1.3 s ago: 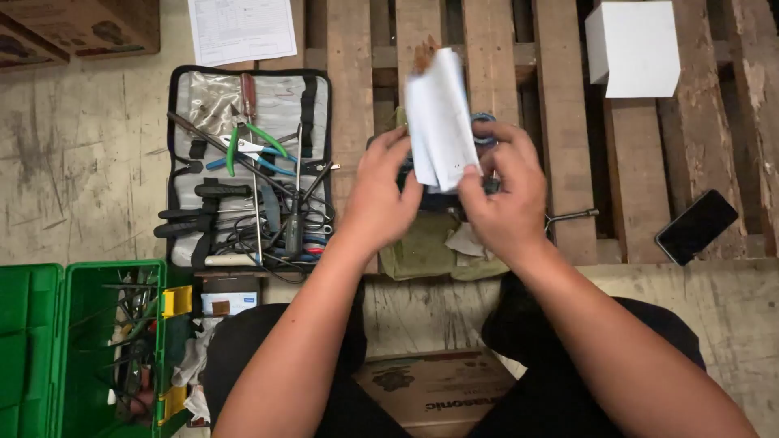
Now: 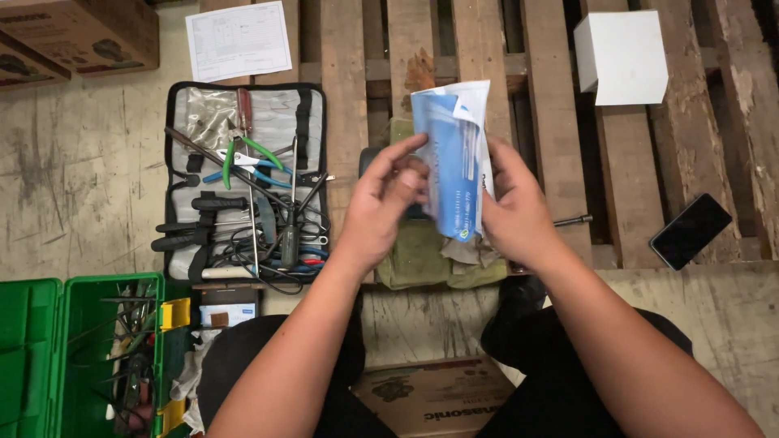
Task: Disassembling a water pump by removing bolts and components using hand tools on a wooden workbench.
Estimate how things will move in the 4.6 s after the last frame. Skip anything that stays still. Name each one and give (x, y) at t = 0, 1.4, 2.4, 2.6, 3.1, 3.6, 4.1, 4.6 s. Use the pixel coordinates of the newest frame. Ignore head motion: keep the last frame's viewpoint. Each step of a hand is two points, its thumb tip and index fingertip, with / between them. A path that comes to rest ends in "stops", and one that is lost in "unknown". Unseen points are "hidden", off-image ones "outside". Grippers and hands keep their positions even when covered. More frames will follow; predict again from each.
blue and white folded paper booklet: (453, 161) (448, 136) (336, 116) (339, 123) (343, 138) (348, 142) (290, 134) (212, 169)
blue water pump: (408, 195) (408, 195) (408, 195) (411, 173) (418, 155) (423, 159) (422, 159) (424, 173)
left hand: (414, 171)/(420, 136) (384, 172)/(414, 164) (291, 122)/(314, 133) (298, 124)/(300, 158) (310, 129)/(323, 144) (314, 128)/(323, 151) (269, 123)/(273, 135) (196, 186)/(205, 187)
right hand: (461, 184)/(465, 142) (459, 183)/(464, 162) (466, 196)/(474, 164) (434, 248)/(462, 144) (450, 193)/(472, 122) (457, 188)/(477, 127) (458, 205)/(468, 119) (456, 226)/(474, 120)

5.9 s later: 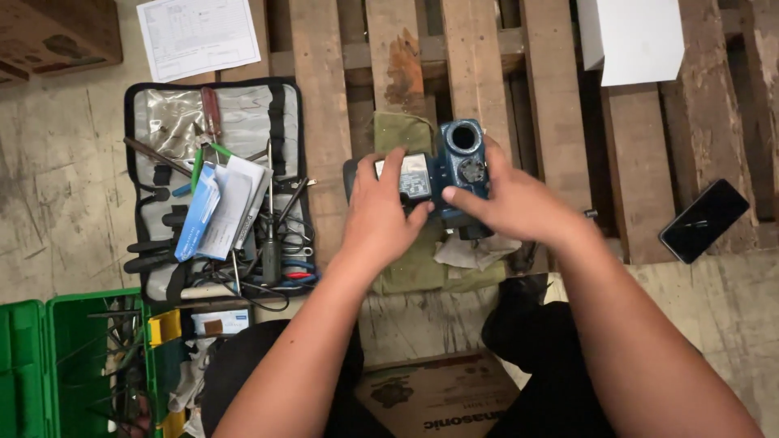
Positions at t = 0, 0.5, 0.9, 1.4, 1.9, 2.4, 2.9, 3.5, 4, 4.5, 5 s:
blue water pump: (436, 180) (430, 183) (431, 183) (426, 186) (422, 230) (416, 219) (425, 219) (406, 218) stops
left hand: (430, 209)/(401, 153) (422, 218)/(395, 149) (418, 221)/(393, 150) (405, 210)/(382, 156) (413, 208)/(381, 177) (413, 177)/(383, 153) (436, 219)/(426, 143) (449, 211)/(438, 163) (445, 216)/(436, 162) (446, 213)/(435, 158) (446, 220)/(437, 159)
right hand: (438, 194)/(473, 141) (465, 188)/(478, 163) (493, 185)/(496, 189) (449, 247)/(483, 196) (454, 230)/(486, 210) (438, 196)/(474, 188) (429, 195)/(470, 190) (502, 118)/(495, 137) (461, 147)/(459, 151) (463, 147)/(463, 155) (455, 147)/(457, 146)

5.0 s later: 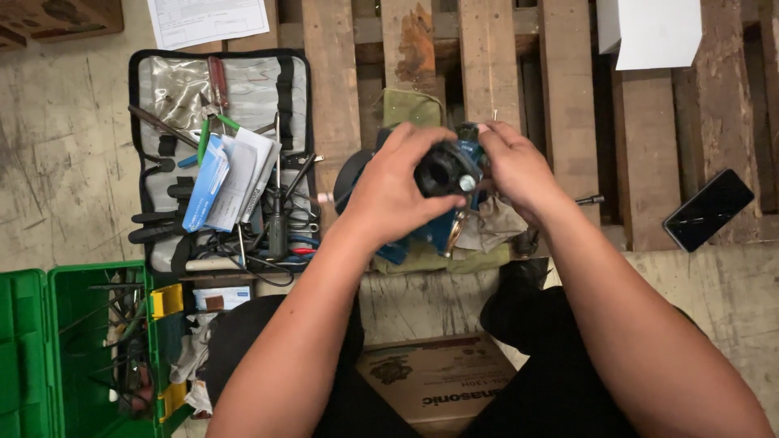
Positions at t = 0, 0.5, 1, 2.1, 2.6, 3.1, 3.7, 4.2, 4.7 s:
blue water pump: (416, 192) (422, 201) (411, 205) (413, 187) (403, 189) (402, 190) (404, 208) stops
black Y-shaped socket wrench: (582, 202) (582, 202) (582, 202) (582, 202) (586, 208) (718, 241) (544, 112) (557, 138) (483, 64)
left hand: (460, 196)/(455, 133) (475, 206)/(464, 151) (457, 212)/(455, 148) (437, 155)/(414, 108) (427, 261)/(411, 169) (400, 239)/(423, 177) (416, 257)/(430, 205) (447, 231)/(433, 183) (472, 163)/(470, 131)
right hand: (471, 123)/(472, 124) (473, 121)/(470, 118) (456, 122)/(455, 134) (568, 195)/(564, 184) (565, 201)/(567, 194) (558, 149)/(547, 161) (510, 98)/(516, 100) (543, 120)/(544, 103) (483, 130)/(478, 122)

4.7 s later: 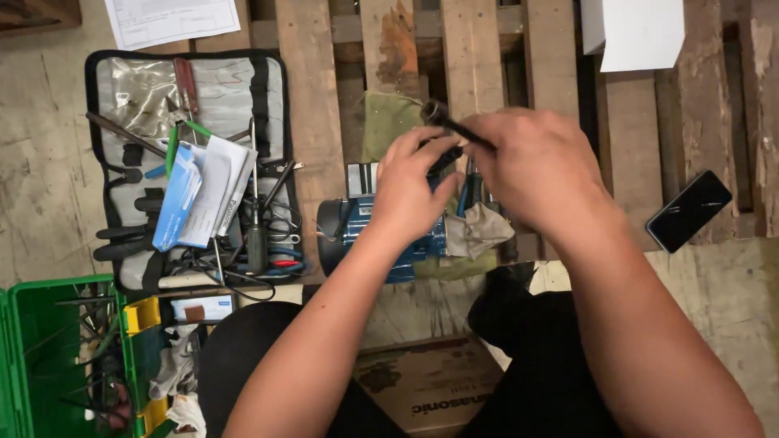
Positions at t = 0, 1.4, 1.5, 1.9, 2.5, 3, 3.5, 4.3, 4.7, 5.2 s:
blue water pump: (392, 221) (404, 229) (403, 230) (397, 230) (388, 226) (381, 222) (385, 220) (372, 222) (382, 216) (389, 228)
black Y-shaped socket wrench: (475, 140) (439, 139) (431, 130) (440, 132) (424, 163) (455, 169) (378, 136) (338, 195) (441, 127) (471, 140)
left hand: (459, 174)/(456, 140) (450, 182)/(415, 139) (445, 179)/(412, 140) (464, 272)/(411, 209) (423, 270)/(423, 226) (437, 280)/(411, 227) (414, 211)/(391, 200) (414, 224)/(400, 225) (416, 221)/(402, 217) (443, 171)/(443, 138)
right hand: (470, 143)/(465, 133) (478, 126)/(487, 142) (463, 146)/(471, 134) (464, 142)/(458, 135) (460, 127)/(471, 140) (463, 133)/(484, 124) (406, 129)/(418, 124) (382, 164)/(403, 148) (445, 82)/(465, 73) (466, 130)/(480, 117)

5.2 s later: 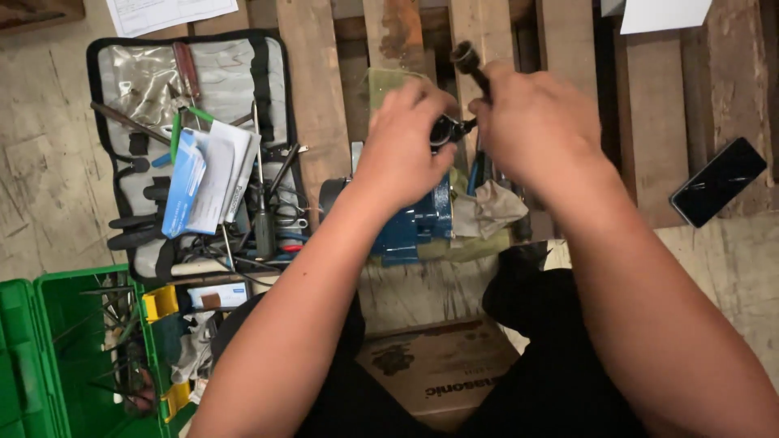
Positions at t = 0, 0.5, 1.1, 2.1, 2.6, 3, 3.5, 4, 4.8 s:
black Y-shaped socket wrench: (483, 91) (486, 109) (479, 106) (494, 117) (493, 117) (486, 112) (474, 117) (479, 121) (470, 131)
left hand: (454, 147)/(454, 112) (472, 128)/(485, 120) (467, 130)/(468, 116) (439, 160)/(431, 106) (456, 151)/(448, 102) (467, 131)/(482, 126) (472, 142)/(475, 118) (468, 135)/(474, 130) (460, 140)/(474, 126)
right hand: (478, 102)/(493, 87) (492, 135)/(473, 77) (539, 120)/(523, 98) (424, 117)/(469, 134) (431, 130)/(428, 104) (549, 102)/(543, 126) (505, 121)/(475, 111) (465, 67)/(531, 156) (458, 102)/(451, 118)

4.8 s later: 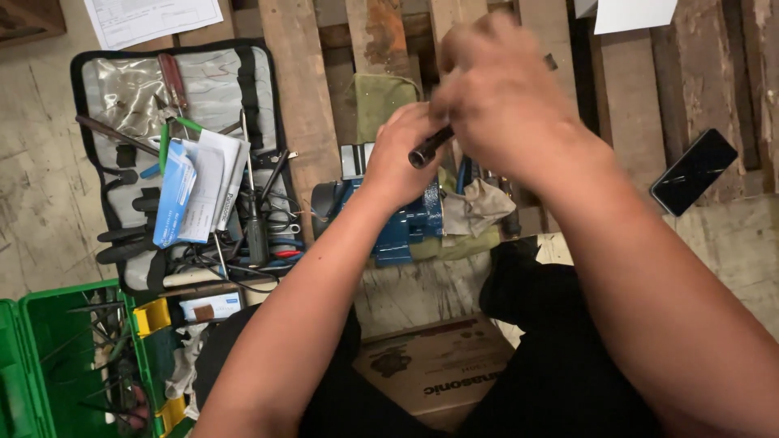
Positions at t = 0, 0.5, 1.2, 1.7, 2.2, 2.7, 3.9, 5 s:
black Y-shaped socket wrench: (453, 129) (467, 108) (463, 116) (465, 115) (466, 113) (465, 114) (448, 130) (461, 118)
right hand: (439, 101)/(434, 117) (451, 123)/(484, 105) (445, 109)/(531, 185) (454, 131)/(472, 114) (491, 78)/(505, 58) (468, 122)/(434, 101) (474, 120)/(434, 107) (465, 48)/(505, 53)

